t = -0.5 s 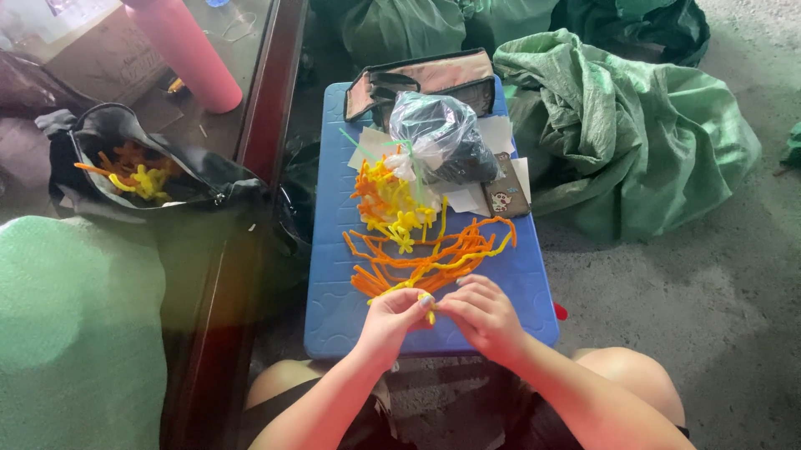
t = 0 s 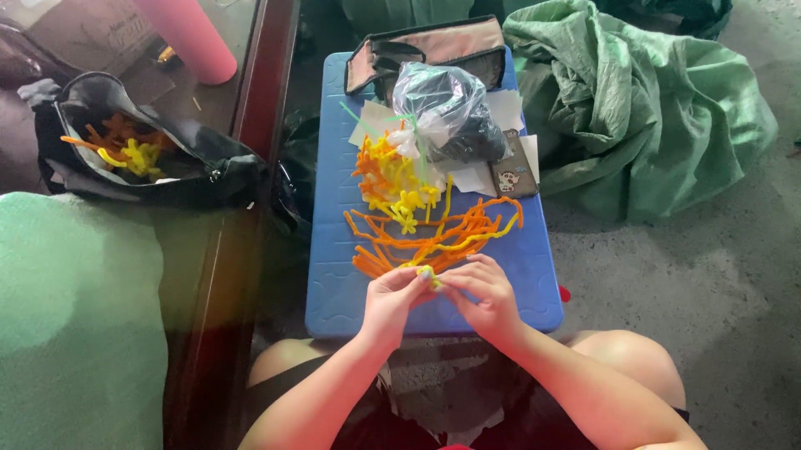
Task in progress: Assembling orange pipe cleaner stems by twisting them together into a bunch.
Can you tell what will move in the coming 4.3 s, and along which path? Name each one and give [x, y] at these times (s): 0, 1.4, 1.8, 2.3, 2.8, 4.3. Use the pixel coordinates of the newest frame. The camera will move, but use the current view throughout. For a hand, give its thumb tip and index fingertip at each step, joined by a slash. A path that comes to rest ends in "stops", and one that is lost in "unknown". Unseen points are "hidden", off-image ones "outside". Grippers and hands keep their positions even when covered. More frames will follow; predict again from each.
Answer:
small yellow pipe cleaner flower: [428, 276] [443, 291] [443, 286] [443, 281] [436, 273] [436, 287]
left hand: [432, 273]/[431, 269] [437, 283]/[441, 277] [442, 290]/[440, 277] [438, 287]/[441, 281] [440, 277]/[434, 265] [435, 284]/[439, 278]

